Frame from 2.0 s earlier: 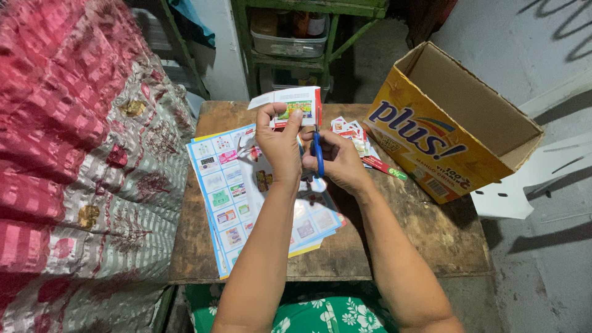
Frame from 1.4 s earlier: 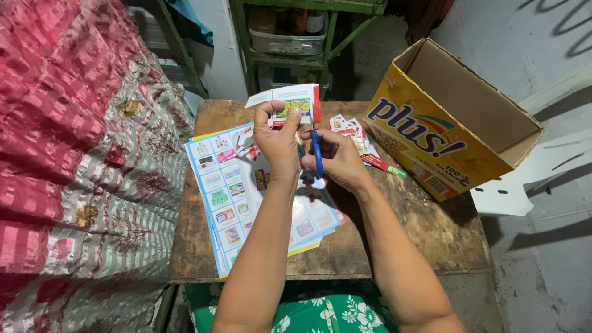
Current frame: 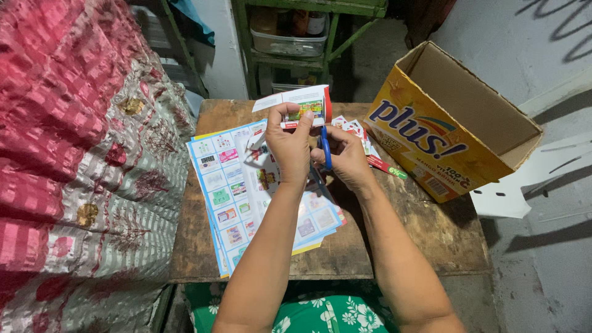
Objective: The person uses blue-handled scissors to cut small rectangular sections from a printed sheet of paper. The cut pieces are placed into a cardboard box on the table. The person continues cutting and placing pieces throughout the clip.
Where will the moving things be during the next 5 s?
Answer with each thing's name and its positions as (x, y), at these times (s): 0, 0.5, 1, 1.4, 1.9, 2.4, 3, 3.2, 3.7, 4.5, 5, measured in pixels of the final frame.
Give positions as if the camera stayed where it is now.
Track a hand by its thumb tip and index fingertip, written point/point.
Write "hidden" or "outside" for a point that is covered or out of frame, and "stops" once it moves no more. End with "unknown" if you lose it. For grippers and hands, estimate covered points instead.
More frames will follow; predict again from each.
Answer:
paper piece with yellow-green picture: (305, 108) (308, 108) (290, 103) (296, 108) (297, 109) (296, 111) (296, 111) (300, 114) (302, 115) (306, 118) (308, 120)
left hand: (309, 112)/(298, 112) (312, 112)/(302, 112) (288, 107)/(270, 94) (291, 110)/(268, 82) (294, 110)/(274, 81) (294, 111)/(276, 82) (294, 110)/(273, 84) (297, 112)/(277, 84) (300, 114)/(279, 85) (304, 117)/(288, 88) (308, 119)/(292, 89)
right hand: (312, 154)/(312, 133) (312, 153)/(312, 134) (309, 161)/(306, 146) stops

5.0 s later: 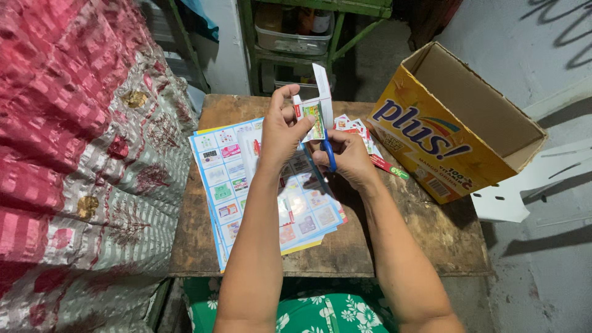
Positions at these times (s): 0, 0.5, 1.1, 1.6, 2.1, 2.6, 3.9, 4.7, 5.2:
paper piece with yellow-green picture: (313, 118) (306, 115) (310, 115) (309, 116) (300, 116) (300, 116) (288, 101) (299, 107) (302, 110)
left hand: (313, 118)/(298, 88) (304, 112)/(286, 87) (307, 116)/(292, 88) (307, 117)/(293, 87) (301, 114)/(286, 87) (303, 113)/(288, 87) (293, 106)/(275, 83) (302, 113)/(286, 87) (304, 115)/(290, 88)

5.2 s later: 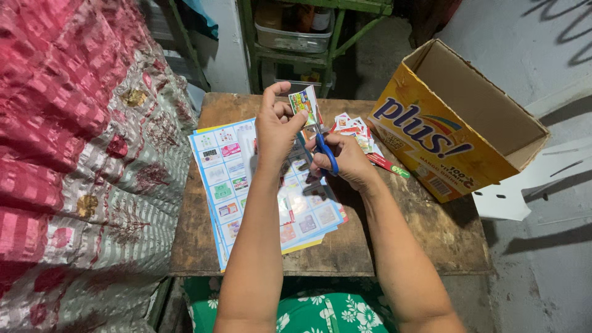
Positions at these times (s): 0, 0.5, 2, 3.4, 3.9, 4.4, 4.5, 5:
blue-handled scissors: (320, 141) (321, 140) (324, 138) (322, 141) (312, 147) (362, 123) (368, 122) (378, 119)
paper piece with yellow-green picture: (302, 107) (302, 107) (311, 116) (309, 132) (295, 125) (313, 117) (316, 118) (338, 124)
left hand: (304, 113)/(290, 86) (304, 113)/(289, 86) (315, 119)/(303, 94) (310, 119)/(305, 96) (293, 109)/(284, 88) (298, 106)/(295, 99) (301, 108)/(299, 101) (322, 118)/(322, 113)
right hand: (312, 158)/(310, 148) (311, 159)/(311, 148) (311, 155)/(311, 142) (309, 160)/(315, 153) (305, 172)/(304, 159) (340, 139)/(344, 125) (347, 135)/(352, 122) (355, 131)/(363, 118)

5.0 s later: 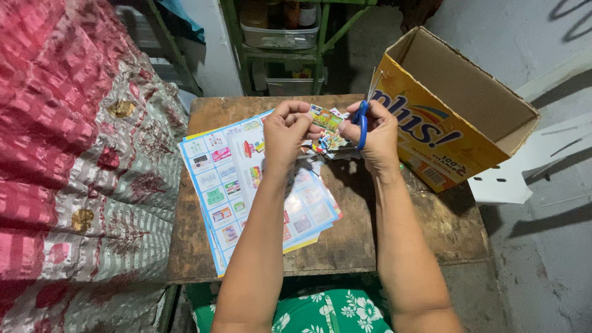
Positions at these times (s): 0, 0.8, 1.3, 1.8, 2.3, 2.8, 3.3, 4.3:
blue-handled scissors: (364, 111) (373, 109) (363, 114) (364, 114) (365, 111) (406, 92) (580, 85) (529, 97)
paper piece with yellow-green picture: (327, 118) (346, 137) stops
bunch of paper trimmings: (306, 153) (306, 153) (306, 153) (319, 147) (304, 147) (447, 55) outside hidden
left hand: (308, 114)/(308, 108) (334, 136)/(334, 133) (330, 135)/(331, 130) (311, 177)/(311, 130) (288, 158)/(290, 144) (345, 105)/(347, 88) (493, 49)/(502, 44) (335, 100)/(342, 90)
right hand: (342, 125)/(349, 111) (357, 119)/(364, 109) (345, 126)/(356, 119) (347, 124)/(359, 117) (347, 120)/(357, 113) (376, 100)/(390, 88) (530, 80)/(556, 76) (495, 95)/(523, 87)

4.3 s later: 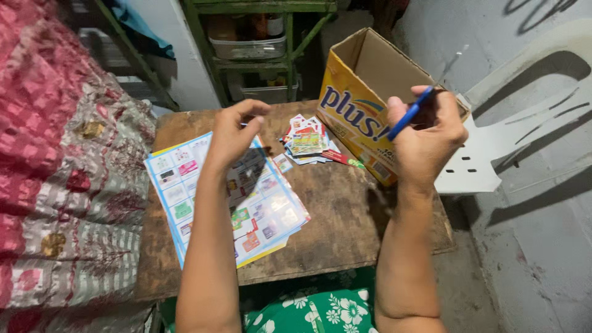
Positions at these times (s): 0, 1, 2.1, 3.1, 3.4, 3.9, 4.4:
blue-handled scissors: (421, 100) (284, 138) (223, 156) (243, 139) (249, 134) (228, 158) (222, 170)
paper strip with three product pictures: (200, 196) (200, 196) (205, 196) (177, 153) (184, 149) (151, 152) (156, 150)
left hand: (263, 119)/(270, 108) (273, 121)/(272, 91) (176, 160)/(161, 153) (171, 150)/(166, 141) (210, 157)/(208, 150) (177, 150)/(172, 142) (176, 149)/(173, 141)
right hand: (393, 101)/(414, 91) (273, 143)/(281, 131) (215, 168)/(215, 153) (228, 163)/(235, 138) (234, 155)/(241, 132) (218, 182)/(219, 157) (214, 194)/(212, 169)

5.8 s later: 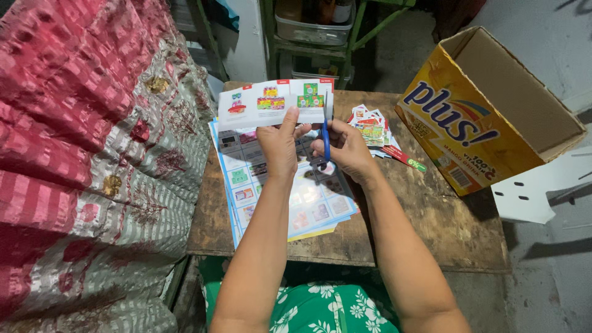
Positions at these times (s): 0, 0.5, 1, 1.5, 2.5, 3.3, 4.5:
blue-handled scissors: (326, 130) (327, 128) (323, 129) (323, 132) (314, 143) (314, 141) (338, 128)
paper strip with three product pictures: (274, 102) (274, 102) (270, 99) (269, 97) (271, 89) (272, 90) (293, 98)
left hand: (292, 107)/(288, 100) (294, 107)/(290, 100) (286, 105)/(279, 99) (285, 104)/(272, 100) (274, 102)/(263, 96) (276, 101)/(265, 96) (307, 112)/(299, 105)
right hand: (313, 146)/(314, 130) (315, 145)/(313, 128) (315, 150)/(313, 134) (316, 153)/(312, 138) (314, 167)/(308, 152) (314, 167)/(308, 152) (326, 133)/(325, 123)

